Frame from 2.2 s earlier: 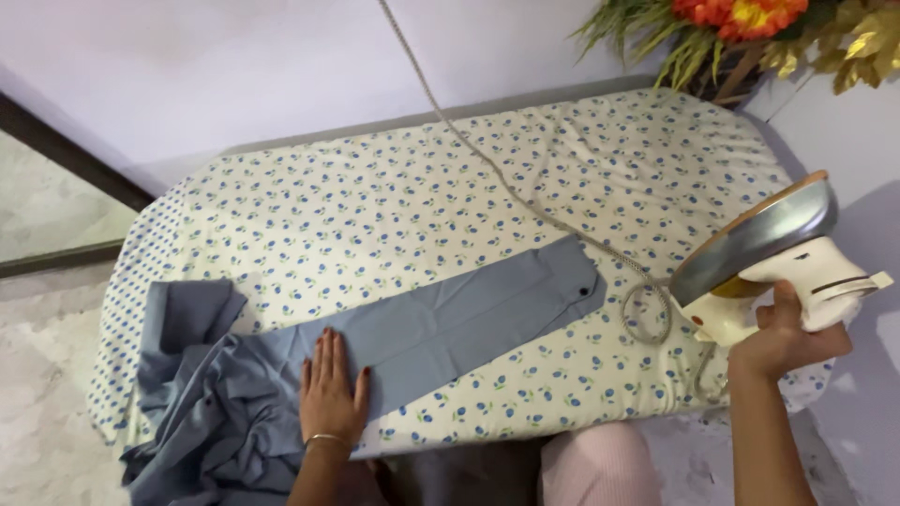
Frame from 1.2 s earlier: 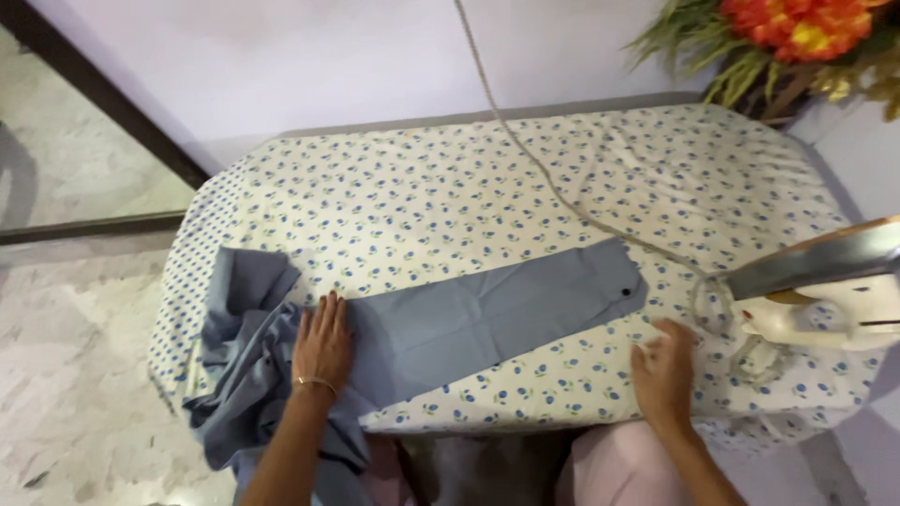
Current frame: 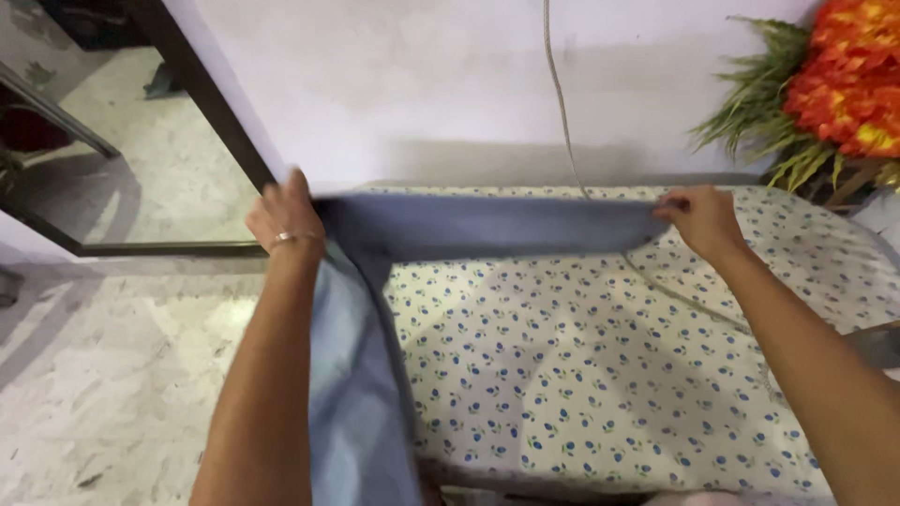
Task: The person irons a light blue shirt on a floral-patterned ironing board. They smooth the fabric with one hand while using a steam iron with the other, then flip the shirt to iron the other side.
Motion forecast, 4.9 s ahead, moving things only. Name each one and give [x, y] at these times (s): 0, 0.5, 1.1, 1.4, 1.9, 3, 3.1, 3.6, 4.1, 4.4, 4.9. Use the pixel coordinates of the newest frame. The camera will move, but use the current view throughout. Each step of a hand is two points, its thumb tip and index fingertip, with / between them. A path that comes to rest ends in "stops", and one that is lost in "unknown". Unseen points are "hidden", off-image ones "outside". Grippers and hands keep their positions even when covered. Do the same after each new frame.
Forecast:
light blue shirt: [368, 260] [393, 302] [423, 377] [412, 381] stops
cream and silver iron: [875, 354] [875, 354] [875, 354] [875, 354] outside [664, 379] [668, 376] [702, 410] [714, 423] [751, 423] [747, 382]
left hand: [294, 192]/[296, 176] [379, 293]/[380, 280] [414, 431]/[415, 418] [454, 423]/[439, 405] [527, 406]/[509, 360] [525, 404]/[503, 358] [526, 404]/[502, 356] [481, 392]/[451, 346] [480, 389]/[449, 345] unknown
right hand: [661, 213]/[659, 206] [713, 284]/[706, 276] [741, 412]/[725, 394] [854, 450]/outside outside [635, 365]/[672, 360] [640, 358]/[679, 353] [671, 386]/[720, 399] [687, 397]/[738, 408] [725, 394]/[781, 411] [724, 351]/[776, 358]

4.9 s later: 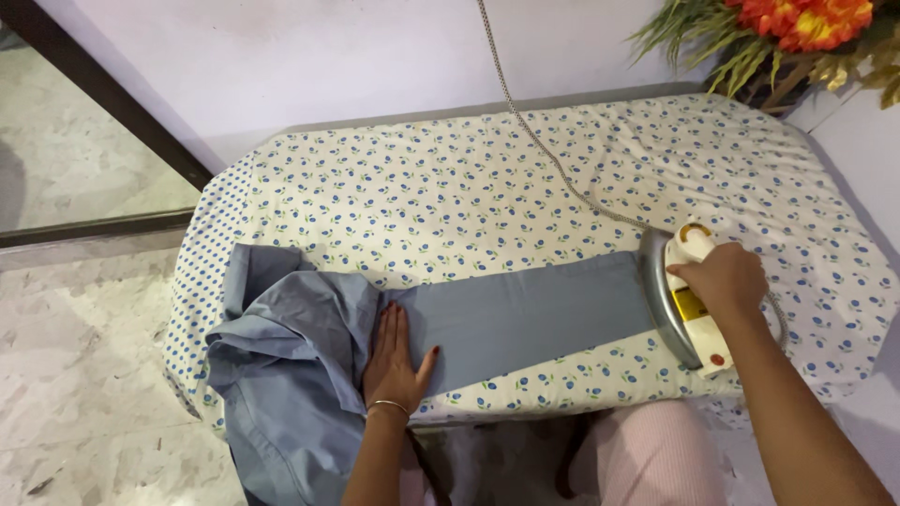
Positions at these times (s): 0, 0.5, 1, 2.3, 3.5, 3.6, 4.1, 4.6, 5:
cream and silver iron: [689, 298] [674, 355] [659, 327] [579, 345] [551, 361] [547, 351] [542, 316] [519, 371] [494, 353]
left hand: [434, 347]/[397, 307] [434, 347]/[395, 306] [435, 347]/[396, 307] [436, 347]/[397, 307] [435, 349]/[394, 309] [435, 349]/[394, 309] [433, 352]/[393, 311] [424, 359]/[385, 320] [391, 361]/[367, 321]
right hand: [667, 270]/[715, 270] [650, 338]/[689, 339] [630, 307]/[676, 312] [558, 348]/[581, 326] [531, 363]/[554, 340] [528, 353]/[553, 332] [516, 312]/[545, 289] [505, 386]/[519, 354] [470, 361]/[490, 334]

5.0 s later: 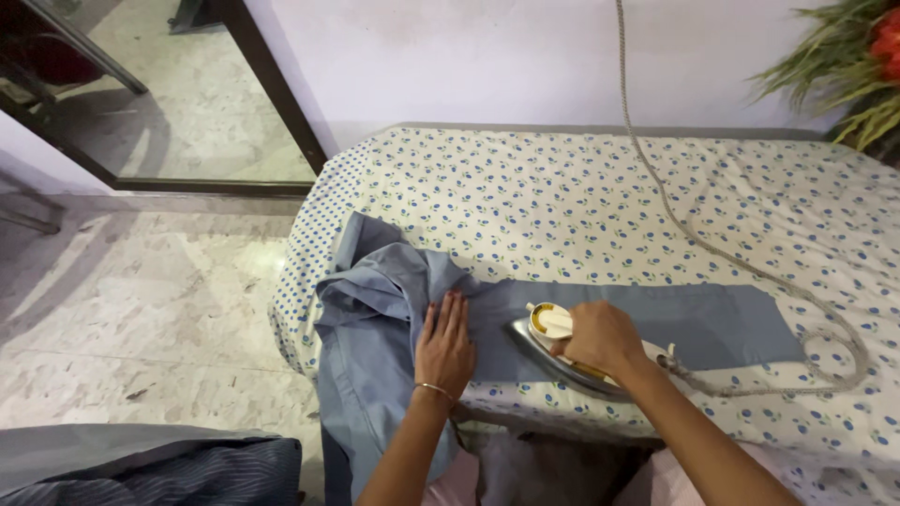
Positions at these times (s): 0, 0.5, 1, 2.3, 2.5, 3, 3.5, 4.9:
cream and silver iron: [577, 351] [540, 326] [526, 317] [509, 340] [511, 351] [527, 357] [547, 330] [671, 348]
left hand: [473, 338]/[459, 296] [460, 347]/[431, 304] [435, 343]/[427, 306] [409, 359]/[413, 311] [411, 355]/[415, 311] [435, 350]/[422, 314] [434, 351]/[421, 314] [514, 347]/[494, 306]
right hand: [552, 353]/[575, 333] [515, 318]/[542, 303] [507, 330]/[523, 303] [486, 345]/[510, 323] [488, 358]/[507, 335] [500, 358]/[519, 339] [519, 323]/[548, 306] [645, 323]/[685, 326]

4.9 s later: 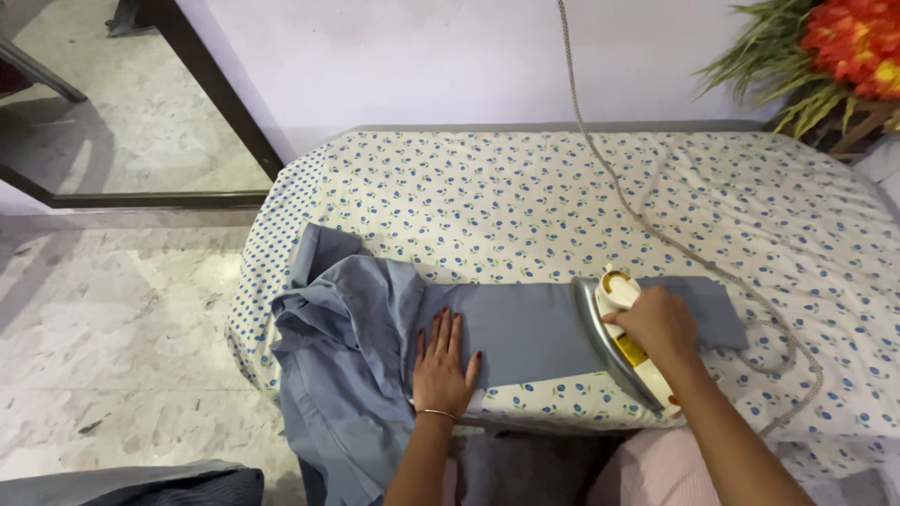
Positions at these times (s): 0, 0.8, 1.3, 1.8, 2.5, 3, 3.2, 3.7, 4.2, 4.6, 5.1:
cream and silver iron: [629, 340] [656, 344] [668, 353] [648, 346] [639, 344] [586, 343] [571, 339] [566, 337] [564, 335] [566, 334] [524, 338]
right hand: [603, 318]/[641, 317] [630, 327]/[667, 324] [641, 335]/[680, 334] [633, 349]/[654, 326] [617, 351]/[642, 325] [567, 351]/[592, 323] [548, 344]/[570, 316] [545, 348]/[569, 318] [543, 343]/[563, 315] [544, 343]/[565, 314] [503, 346]/[523, 316]

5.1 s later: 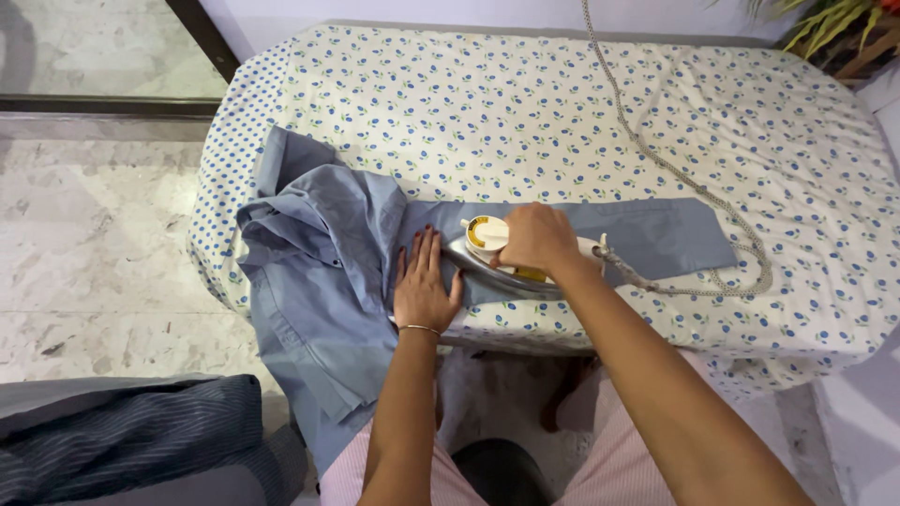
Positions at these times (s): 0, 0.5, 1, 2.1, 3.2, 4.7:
cream and silver iron: [515, 259] [551, 253] [663, 253] [719, 280] [633, 292] [489, 237]
left hand: [459, 271]/[435, 230] [457, 273]/[433, 230] [459, 272]/[434, 230] [406, 273]/[389, 232] [400, 280]/[384, 238] [400, 284]/[366, 240]
right hand: [494, 266]/[515, 238] [520, 257]/[551, 234] [641, 244]/[679, 230] [712, 244]/[753, 253] [615, 286]/[653, 272] [464, 247]/[484, 217]

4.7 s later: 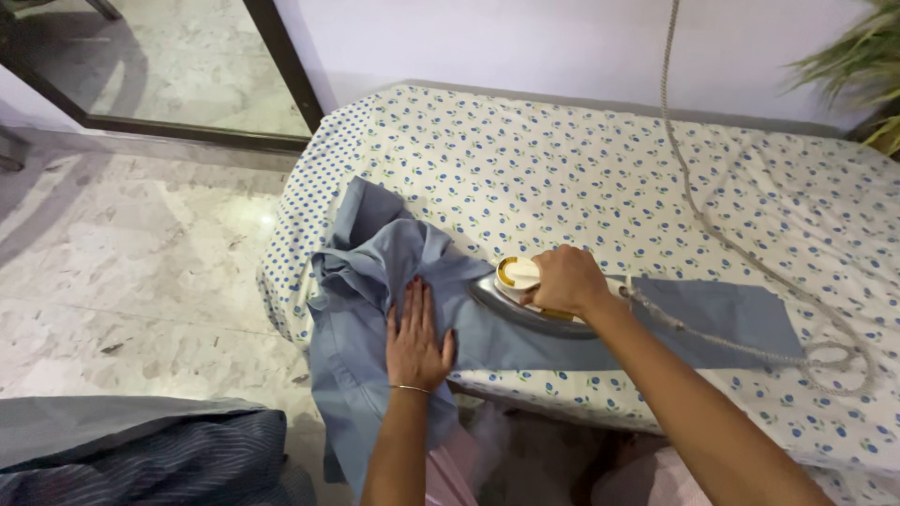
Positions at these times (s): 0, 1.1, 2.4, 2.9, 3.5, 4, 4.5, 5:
cream and silver iron: [544, 297] [523, 328] [736, 357] [744, 360] [740, 362] [737, 343] [700, 355] [656, 345]
left hand: [450, 332]/[423, 286] [422, 338]/[427, 290] [572, 345]/[542, 293] [574, 343]/[544, 292] [573, 342]/[544, 291] [573, 343]/[544, 290] [574, 344]/[545, 291] [516, 339]/[485, 289]
right hand: [518, 303]/[540, 276] [508, 347]/[516, 316] [717, 335]/[763, 338] [725, 334]/[765, 344] [724, 331]/[766, 337] [723, 309]/[766, 317] [676, 337]/[710, 339] [634, 328]/[670, 324]

